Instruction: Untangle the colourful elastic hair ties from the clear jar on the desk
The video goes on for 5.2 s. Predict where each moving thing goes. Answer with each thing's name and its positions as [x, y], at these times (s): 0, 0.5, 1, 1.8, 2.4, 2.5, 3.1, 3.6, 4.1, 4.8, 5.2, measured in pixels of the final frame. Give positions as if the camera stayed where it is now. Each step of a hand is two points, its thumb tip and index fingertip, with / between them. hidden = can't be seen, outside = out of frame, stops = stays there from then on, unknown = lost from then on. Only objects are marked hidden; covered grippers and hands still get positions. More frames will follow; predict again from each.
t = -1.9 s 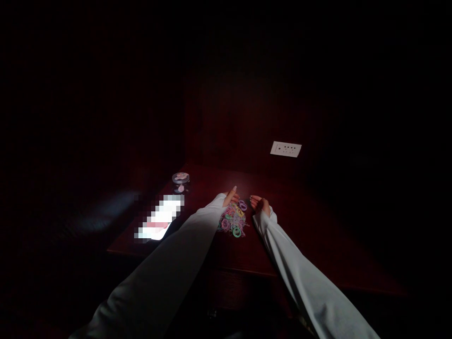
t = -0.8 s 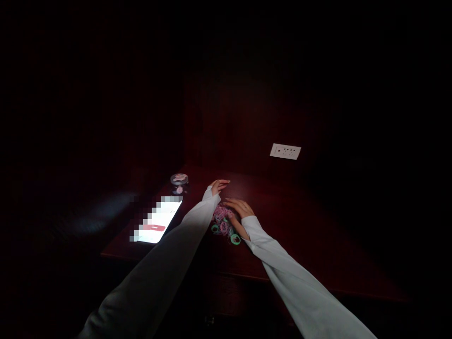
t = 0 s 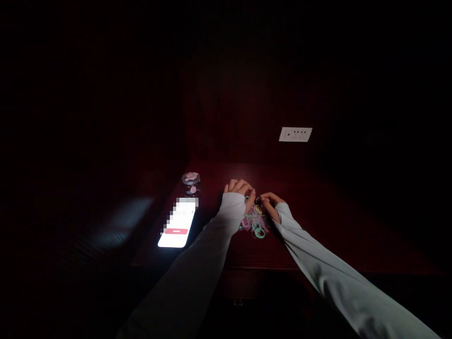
pile of colourful hair ties: [254, 218] [250, 217] [247, 221] [246, 214] stops
left hand: [253, 190]/[252, 195] [240, 195]/[243, 196] [234, 194]/[236, 196] [234, 204]/[233, 197] [238, 216]/[230, 204] [238, 215]/[231, 203] [235, 212]/[230, 203] [234, 208]/[233, 199] [235, 213]/[231, 205] [236, 213]/[235, 206] [236, 214]/[238, 206]
right hand: [259, 196]/[260, 203] [261, 193]/[264, 201] [248, 202]/[243, 201] [259, 204]/[255, 203] [266, 210]/[258, 206] [267, 209]/[259, 205] [273, 210]/[260, 203] [270, 209]/[259, 210] [260, 208]/[254, 206] [260, 209]/[254, 204] [256, 215]/[250, 207]

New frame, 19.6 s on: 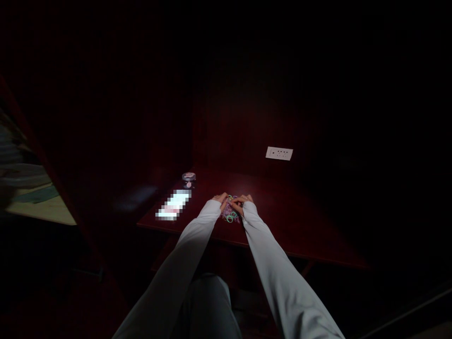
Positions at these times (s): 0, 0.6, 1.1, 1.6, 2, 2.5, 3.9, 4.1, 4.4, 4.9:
small thin hair tie: hidden hidden hidden [256, 191] [274, 198] [278, 199] [274, 200] stops
small thin hair tie: hidden hidden hidden hidden hidden hidden hidden [235, 199] [274, 191] hidden
right hand: [227, 201]/[230, 205] [232, 195]/[233, 199] [231, 197]/[233, 202] [258, 190]/[257, 196] [277, 197]/[276, 202] [279, 192]/[277, 201] [231, 200]/[233, 204] [234, 196]/[236, 201] [275, 191]/[274, 196] unknown

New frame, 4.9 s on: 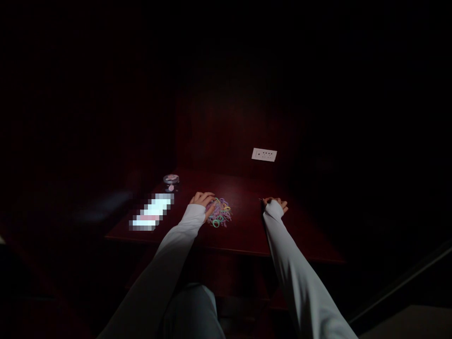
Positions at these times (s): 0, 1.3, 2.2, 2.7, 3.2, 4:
pile of colourful hair ties: [220, 213] [210, 212] [212, 212] [213, 212] stops
left hand: [212, 203]/[215, 200] [202, 195]/[202, 201] [206, 197]/[208, 204] stops

